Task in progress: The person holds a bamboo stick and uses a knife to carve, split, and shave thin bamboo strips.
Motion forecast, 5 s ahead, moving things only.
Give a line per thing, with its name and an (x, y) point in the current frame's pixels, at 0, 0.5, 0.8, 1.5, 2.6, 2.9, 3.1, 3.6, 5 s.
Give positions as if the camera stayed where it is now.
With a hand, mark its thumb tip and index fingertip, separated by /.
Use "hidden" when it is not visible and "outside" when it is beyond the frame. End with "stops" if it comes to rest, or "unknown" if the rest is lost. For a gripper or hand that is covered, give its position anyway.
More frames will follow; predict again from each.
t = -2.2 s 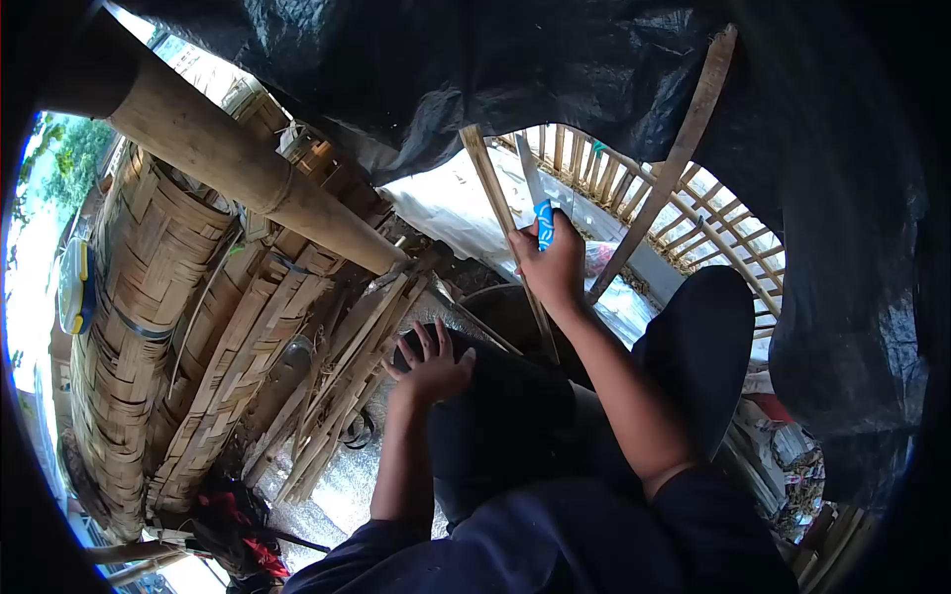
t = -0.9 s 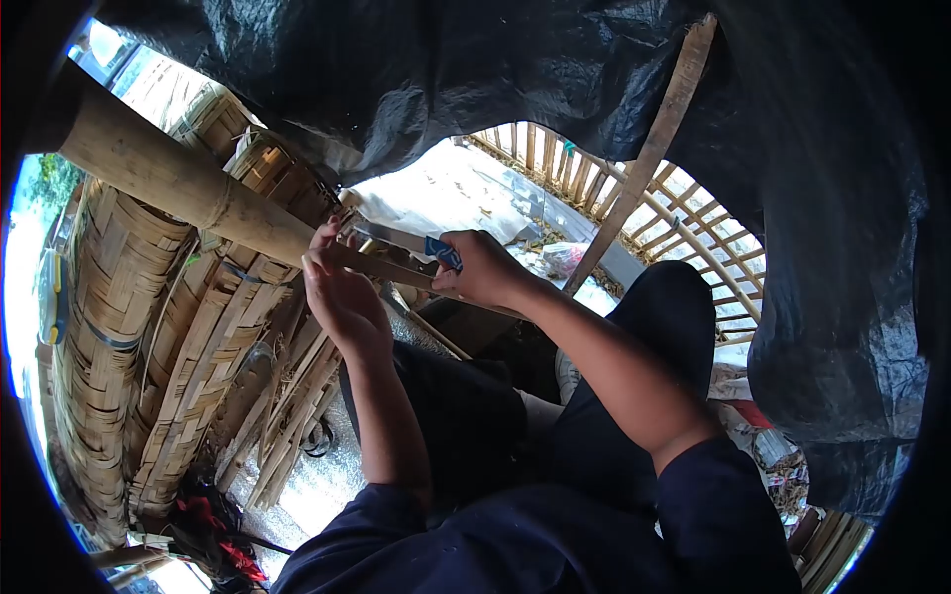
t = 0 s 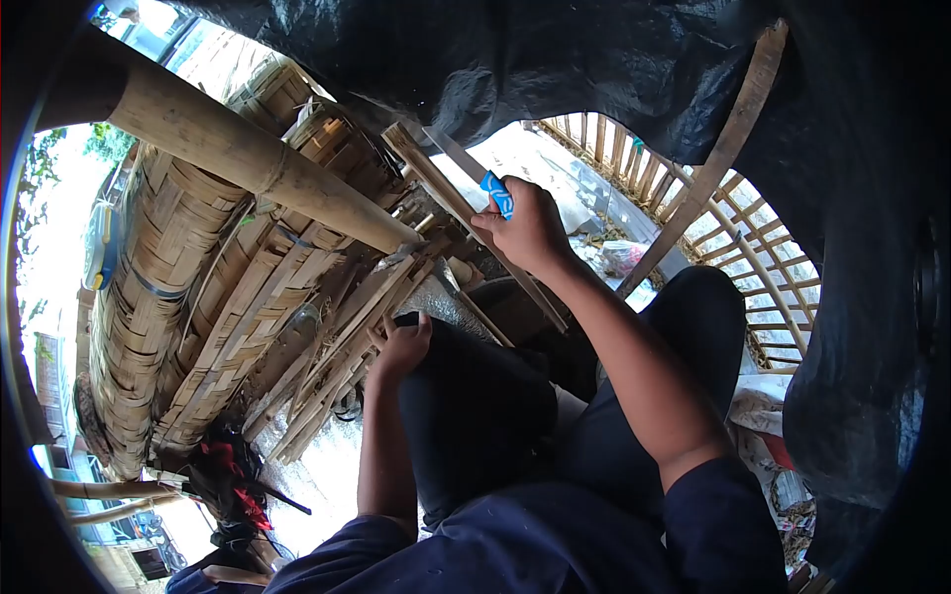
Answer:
knife with blue handle: (484, 178) (497, 173) (496, 178) (494, 190) (504, 232) (520, 217) (526, 222) (483, 276) (525, 290)
flat bamboo stick: (484, 233) (498, 237) (497, 239) (492, 244) (473, 263) (461, 265) (460, 264) (461, 273) (456, 260)
left hand: (428, 323)/(424, 332) (471, 329)/(447, 338) (482, 302)/(462, 341) (417, 221)/(442, 214) (396, 221)/(448, 220) (403, 226)/(449, 231) (408, 230)/(458, 244) (408, 239)/(420, 280) (378, 236)/(399, 262)
right hand: (479, 215)/(501, 210) (488, 213)/(510, 207) (489, 218)/(510, 210) (486, 228)/(509, 220) (507, 260)/(512, 253) (510, 244)/(532, 243) (523, 240)/(529, 249) (491, 297)/(493, 297) (521, 298)/(526, 301)

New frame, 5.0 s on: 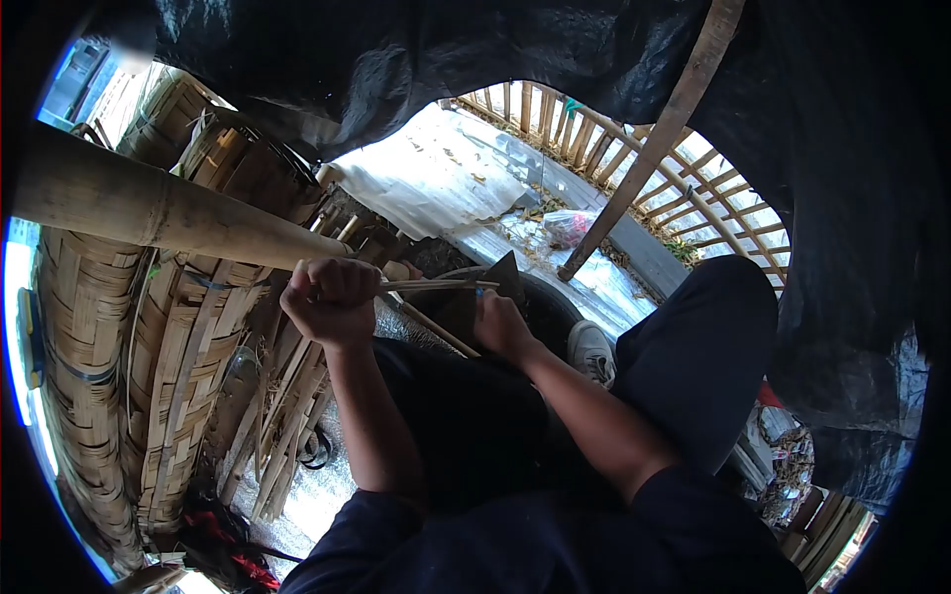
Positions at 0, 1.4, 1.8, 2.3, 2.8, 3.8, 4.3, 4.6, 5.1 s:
knife with blue handle: (480, 291) (494, 293) (492, 292) (463, 282) (434, 286) (458, 289) (472, 290) (485, 292) (474, 293)
flat bamboo stick: (398, 285) (380, 288) (379, 286) (383, 286) (384, 286) (395, 287) (379, 283) (381, 281) (380, 274)
left hand: (291, 275)/(326, 302) (283, 269)/(316, 300) (285, 270)/(324, 297) (283, 274)/(337, 280) (282, 276)/(328, 285) (303, 274)/(351, 289) (268, 276)/(318, 285) (275, 272)/(326, 284) (276, 268)/(327, 281)
right hand: (477, 301)/(483, 304) (488, 299)/(493, 303) (485, 301)/(493, 307) (468, 286)/(471, 298) (437, 298)/(445, 298) (454, 300)/(463, 304) (468, 296)/(475, 300) (477, 298)/(481, 303) (475, 303)/(478, 306)

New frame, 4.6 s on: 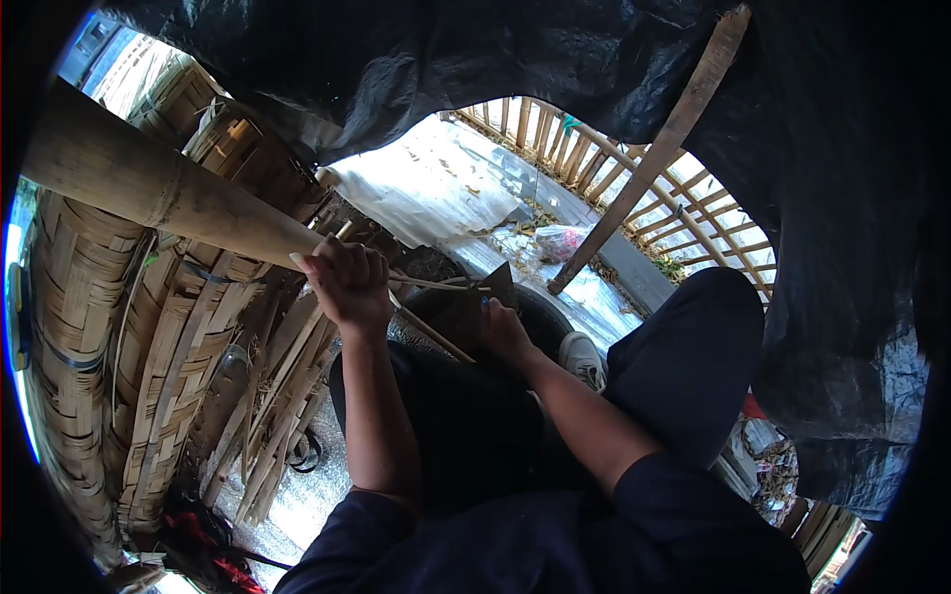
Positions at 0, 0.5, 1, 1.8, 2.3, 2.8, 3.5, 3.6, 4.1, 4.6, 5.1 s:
knife with blue handle: (484, 298) (473, 299) (499, 310) (496, 307) (463, 287) (469, 286) (462, 288) (482, 289) (463, 290) (492, 297) (481, 291)
flat bamboo stick: (398, 278) (397, 271) (393, 271) (390, 270) (383, 265) (381, 264) (385, 269) (389, 270) stops
left hand: (293, 262)/(341, 278) (293, 258)/(342, 276) (292, 258)/(338, 272) (289, 253)/(337, 270) (279, 252)/(324, 265) (277, 247)/(322, 264) (281, 246)/(325, 273) (288, 248)/(331, 275) (292, 245)/(339, 267) (285, 249)/(332, 271) (295, 245)/(342, 268)
right hand: (476, 304)/(480, 309) (474, 310)/(476, 313) (493, 315)/(496, 322) (493, 315)/(497, 321) (467, 298)/(466, 304) (469, 297)/(469, 303) (461, 297)/(464, 302) (480, 298)/(484, 303) (467, 298)/(469, 303) (484, 301)/(488, 308) (475, 304)/(482, 309)

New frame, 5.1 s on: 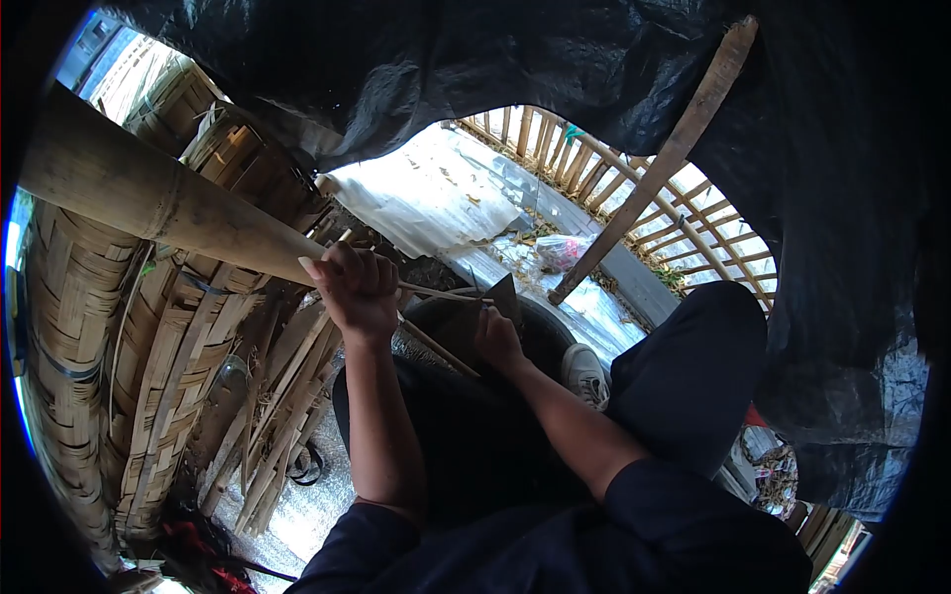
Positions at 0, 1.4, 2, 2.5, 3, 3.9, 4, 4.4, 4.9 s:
knife with blue handle: (484, 304) (498, 319) (518, 308) (483, 285) (473, 311) (454, 292) (474, 302) (488, 305) (472, 303)
flat bamboo stick: (404, 285) (391, 281) (412, 285) (420, 310) (443, 303) (436, 295) (427, 295) stops
left hand: (301, 264)/(350, 286) (283, 254)/(331, 277) (318, 259)/(363, 256) (311, 297)/(375, 298) (360, 264)/(401, 300) (328, 271)/(378, 304) (313, 273)/(364, 303) (309, 280)/(361, 304) (320, 284)/(372, 306)
right hand: (479, 317)/(486, 322) (495, 320)/(498, 329) (518, 306)/(515, 319) (487, 294)/(484, 302) (479, 325)/(478, 329) (460, 309)/(463, 313) (473, 310)/(478, 319) (482, 309)/(487, 318) (469, 309)/(475, 316)

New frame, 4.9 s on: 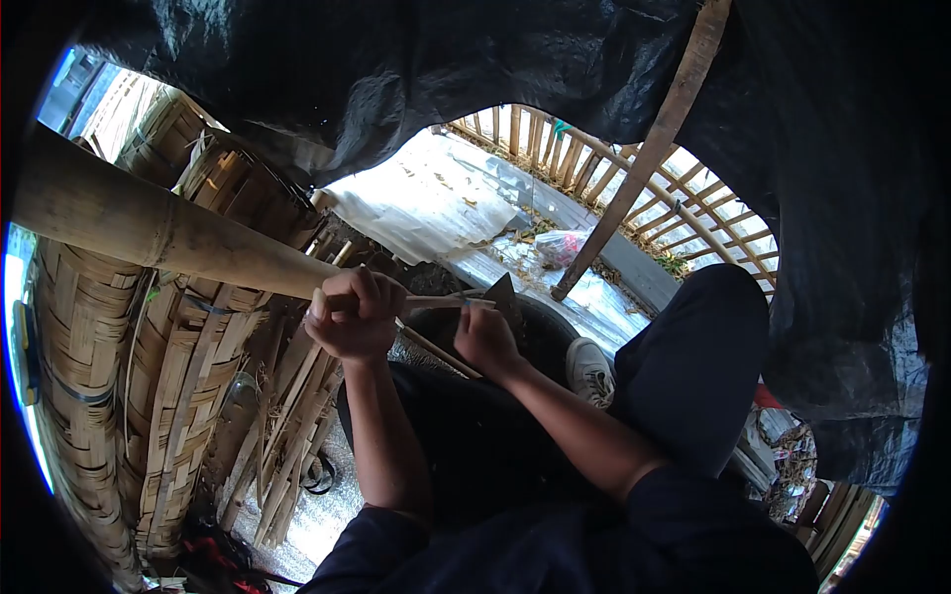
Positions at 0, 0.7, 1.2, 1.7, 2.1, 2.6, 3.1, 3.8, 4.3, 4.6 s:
knife with blue handle: (467, 304) (487, 304) (464, 301) (462, 300) (430, 300) (435, 303) (463, 301) (496, 314) (473, 306) (479, 304)
flat bamboo stick: (410, 301) (407, 302) (393, 301) (396, 300) (398, 302) (403, 302) (410, 301) (400, 298) (389, 294) (403, 297)
left hand: (306, 297)/(358, 314) (298, 300)/(357, 314) (298, 282)/(343, 306) (294, 279)/(352, 303) (284, 291)/(348, 298) (295, 297)/(357, 303) (298, 299)/(361, 305) (280, 287)/(345, 305) (275, 275)/(330, 297) (287, 281)/(348, 304)
right hand: (464, 311)/(470, 317) (487, 308)/(490, 317) (464, 304)/(470, 314) (458, 307)/(464, 317) (431, 312)/(440, 324) (438, 314)/(445, 326) (459, 305)/(467, 318) (486, 318)/(491, 326) (471, 311)/(477, 317) (479, 314)/(486, 323)

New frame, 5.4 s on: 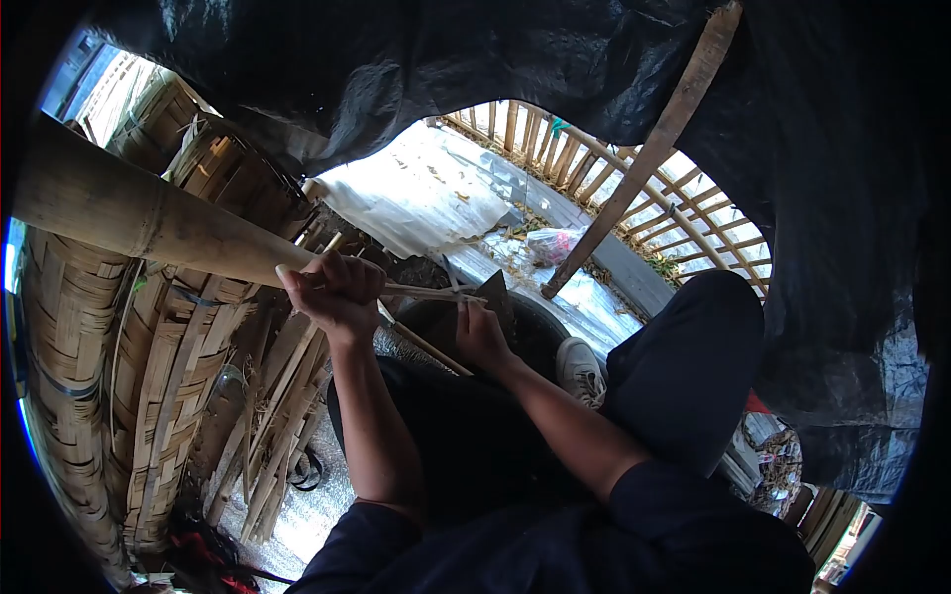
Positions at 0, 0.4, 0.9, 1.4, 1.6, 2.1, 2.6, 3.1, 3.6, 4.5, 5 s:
knife with blue handle: (459, 294) (465, 302) (444, 304) (485, 313) (472, 303) (476, 304) (447, 296) (481, 306) (457, 298) (485, 312) (506, 330)
flat bamboo stick: (392, 290) (391, 290) (387, 295) (402, 289) (387, 288) (387, 291) (390, 286) (383, 284) (388, 283) (383, 282) (363, 279)
left hand: (267, 271)/(330, 293) (272, 272)/(330, 295) (260, 280)/(320, 300) (277, 265)/(336, 291) (267, 268)/(322, 292) (263, 274)/(320, 294) (266, 269)/(325, 288) (260, 269)/(319, 288) (271, 263)/(328, 287) (263, 266)/(321, 285) (235, 283)/(293, 294)
right hand: (461, 304)/(464, 313) (467, 310)/(469, 317) (445, 316)/(451, 324) (475, 313)/(479, 322) (470, 309)/(472, 317) (470, 310)/(474, 320) (450, 302)/(456, 310) (477, 311)/(482, 319) (463, 305)/(466, 314) (484, 318)/(487, 329) (504, 332)/(507, 342)

